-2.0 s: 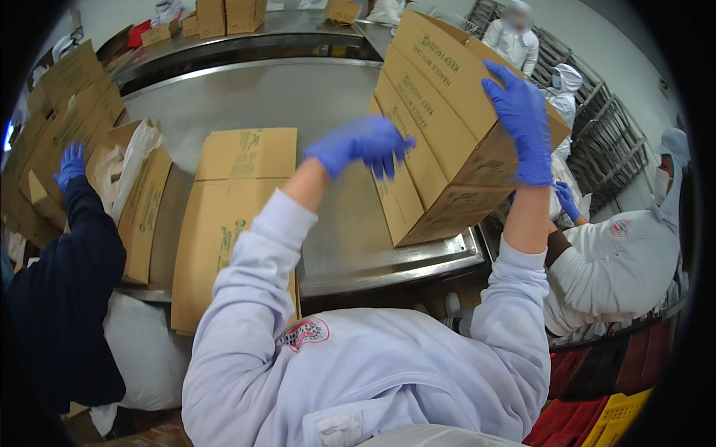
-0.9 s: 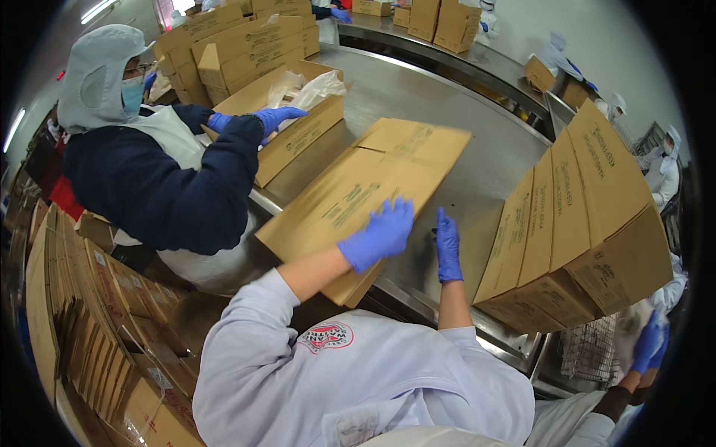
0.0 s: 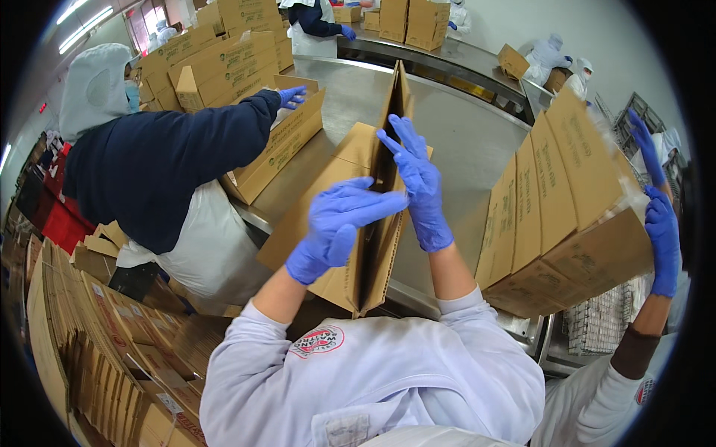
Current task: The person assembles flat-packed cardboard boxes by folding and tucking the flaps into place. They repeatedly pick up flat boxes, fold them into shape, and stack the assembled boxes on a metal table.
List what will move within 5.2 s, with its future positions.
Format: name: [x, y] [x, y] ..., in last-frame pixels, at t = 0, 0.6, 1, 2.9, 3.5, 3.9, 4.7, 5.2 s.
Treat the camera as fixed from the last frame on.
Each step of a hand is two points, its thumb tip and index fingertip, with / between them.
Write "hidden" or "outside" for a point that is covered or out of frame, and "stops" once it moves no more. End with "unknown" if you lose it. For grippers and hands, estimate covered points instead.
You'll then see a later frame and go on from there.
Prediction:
brown cardboard box: [383, 190] [330, 170] [327, 186] hidden [598, 153] [608, 152] [608, 152] hidden
left hand: [367, 216]/[395, 200] [386, 98]/[413, 68] [315, 119]/[319, 118] [638, 232]/[655, 211] [529, 265]/[516, 290] [544, 288]/[561, 279] [252, 249]/[247, 245] [112, 412]/[108, 425]
right hand: [394, 159]/[379, 145] [369, 146]/[384, 164] [318, 152]/[335, 162] unknown

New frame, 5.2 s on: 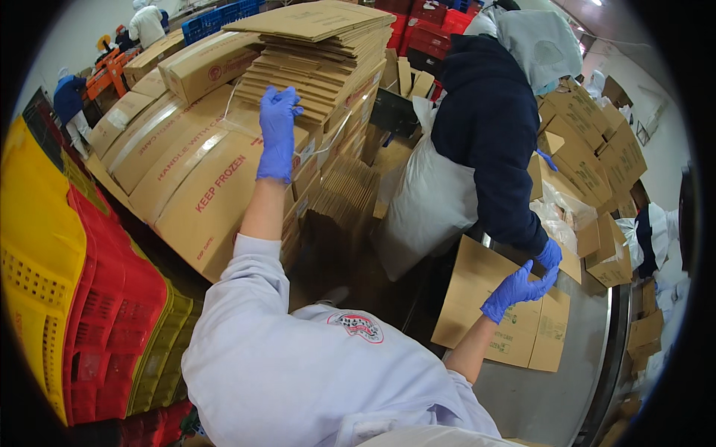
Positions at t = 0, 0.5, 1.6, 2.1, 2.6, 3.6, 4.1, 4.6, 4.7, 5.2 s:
bundle of flat cardboard boxes: [319, 50] [319, 50] [301, 53] [278, 81] [417, 143] [501, 327] [512, 330] stops
brown cardboard box: hidden hidden hidden [286, 67] [394, 131] [492, 329] [498, 332] [498, 332] [498, 332] [511, 334]
left hand: [296, 88]/[275, 82] [324, 46]/[320, 11] [304, 37]/[320, 23] [215, 70]/[210, 78] [295, 159]/[311, 159] [487, 261]/[463, 247] [493, 258]/[466, 246] [480, 265]/[476, 243] [478, 266]/[474, 243] [520, 297]/[514, 282]
right hand: [534, 261]/[557, 265] [463, 161]/[481, 142] [299, 100]/[300, 77] [309, 56]/[325, 56] [416, 202]/[463, 151] [423, 443]/outside outside outside outside [518, 390]/[516, 397]

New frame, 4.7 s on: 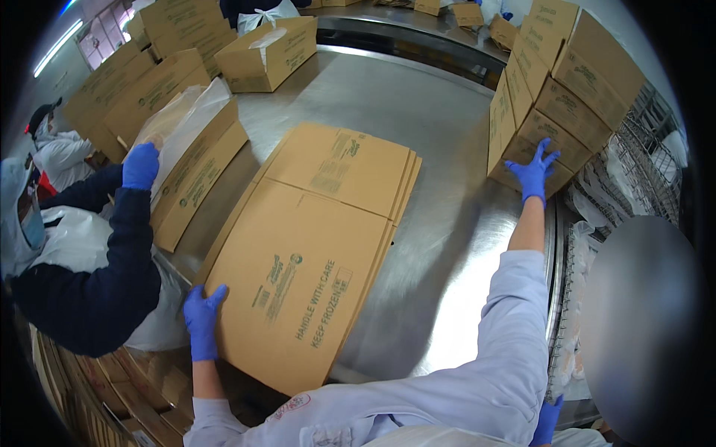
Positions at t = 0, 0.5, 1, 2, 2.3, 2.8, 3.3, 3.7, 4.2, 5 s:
brown cardboard box: [311, 254] [313, 242] [439, 328] [449, 286] [446, 289] [451, 305] [604, 298] [523, 294] [517, 302] [507, 322]
left hand: [224, 286]/[203, 283] [238, 275]/[225, 271] [395, 434]/[424, 411] [548, 238]/[580, 229] [517, 239]/[517, 221] [509, 265]/[531, 236] [592, 257]/[599, 204] [469, 318]/[472, 298] [468, 323]/[468, 305] [263, 252]/[274, 239]
right hand: [507, 163]/[546, 145] [397, 229]/[412, 218] [436, 363]/[468, 299] [559, 351]/[550, 363] [489, 304]/[497, 301] [458, 343]/[470, 341] [617, 418]/[636, 391] [550, 371]/[545, 355] [563, 356]/[575, 344] [372, 276]/[391, 257]

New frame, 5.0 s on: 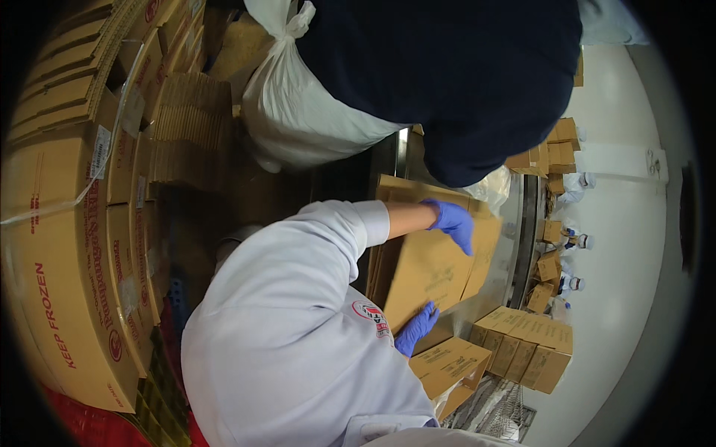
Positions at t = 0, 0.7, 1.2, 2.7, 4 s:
brown cardboard box: [436, 263] [470, 319] [474, 288] [460, 300] [458, 439]
left hand: [468, 260]/[458, 248] [522, 363]/[509, 362] [497, 304]/[506, 306] [528, 289]/[521, 267] [357, 411]/[349, 399]
right hand: [431, 306]/[436, 306] [506, 361]/[510, 358] [512, 340]/[500, 337] [492, 358]/[494, 356] outside

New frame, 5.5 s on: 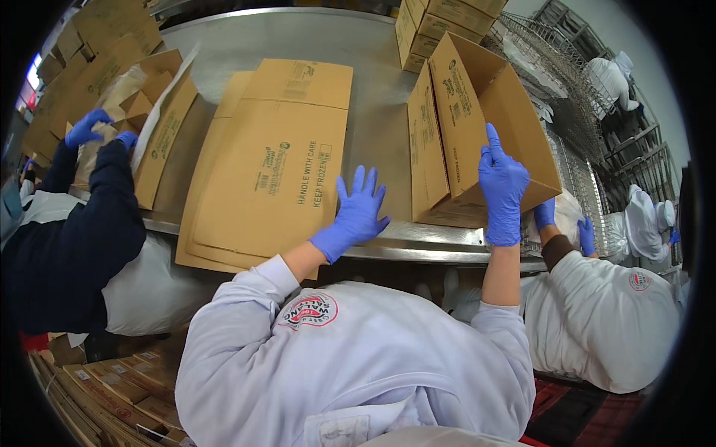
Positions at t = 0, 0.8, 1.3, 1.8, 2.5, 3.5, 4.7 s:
brown cardboard box: [274, 162] [273, 106] [281, 180] [286, 185] [231, 155] [231, 162] [489, 62]
left hand: [385, 219]/[377, 185] [262, 167]/[263, 122] [300, 249]/[278, 191] [297, 253]/[295, 168] [229, 191]/[221, 194] [185, 65]/[185, 62] [370, 20]/[420, 17]
right hand: [487, 148]/[489, 125] [486, 143]/[508, 117] [479, 144]/[513, 122] [293, 198]/[306, 93] [285, 173]/[304, 119] [206, 198]/[218, 166] [639, 185]/[617, 131]

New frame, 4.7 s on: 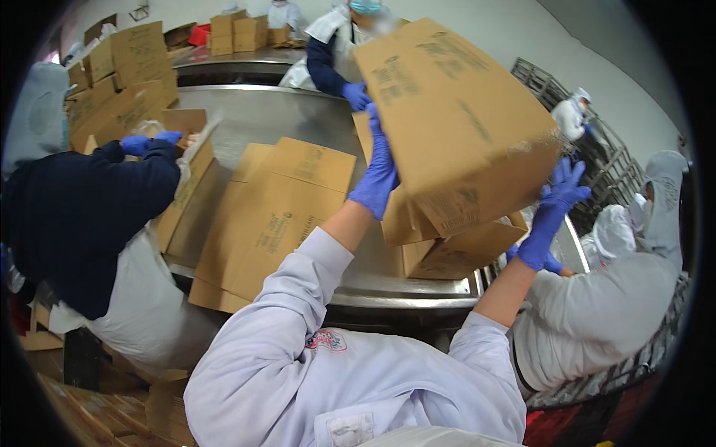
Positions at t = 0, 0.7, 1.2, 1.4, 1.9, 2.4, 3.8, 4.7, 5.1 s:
brown cardboard box: [453, 129] [485, 159] [470, 163] [472, 157] [480, 165] stops
brown cardboard box: [280, 221] [280, 221] [280, 226] [278, 235] [234, 189] [266, 235] [293, 193] [254, 206] [268, 223]
left hand: [373, 105]/[405, 101] [469, 291]/[445, 306] [337, 260]/[320, 231] [316, 280]/[312, 250] [206, 166]/[214, 142] [318, 303]/[299, 255] [212, 210]/[227, 199] [266, 147]/[265, 136] [288, 167]/[278, 148]
right hand: [584, 184]/[562, 154] [523, 195]/[527, 161] [481, 168]/[483, 136] [482, 164]/[487, 133] [480, 161]/[492, 129] [481, 157]/[500, 127] [342, 152]/[355, 173] [264, 165]/[276, 177] [265, 233]/[276, 231]

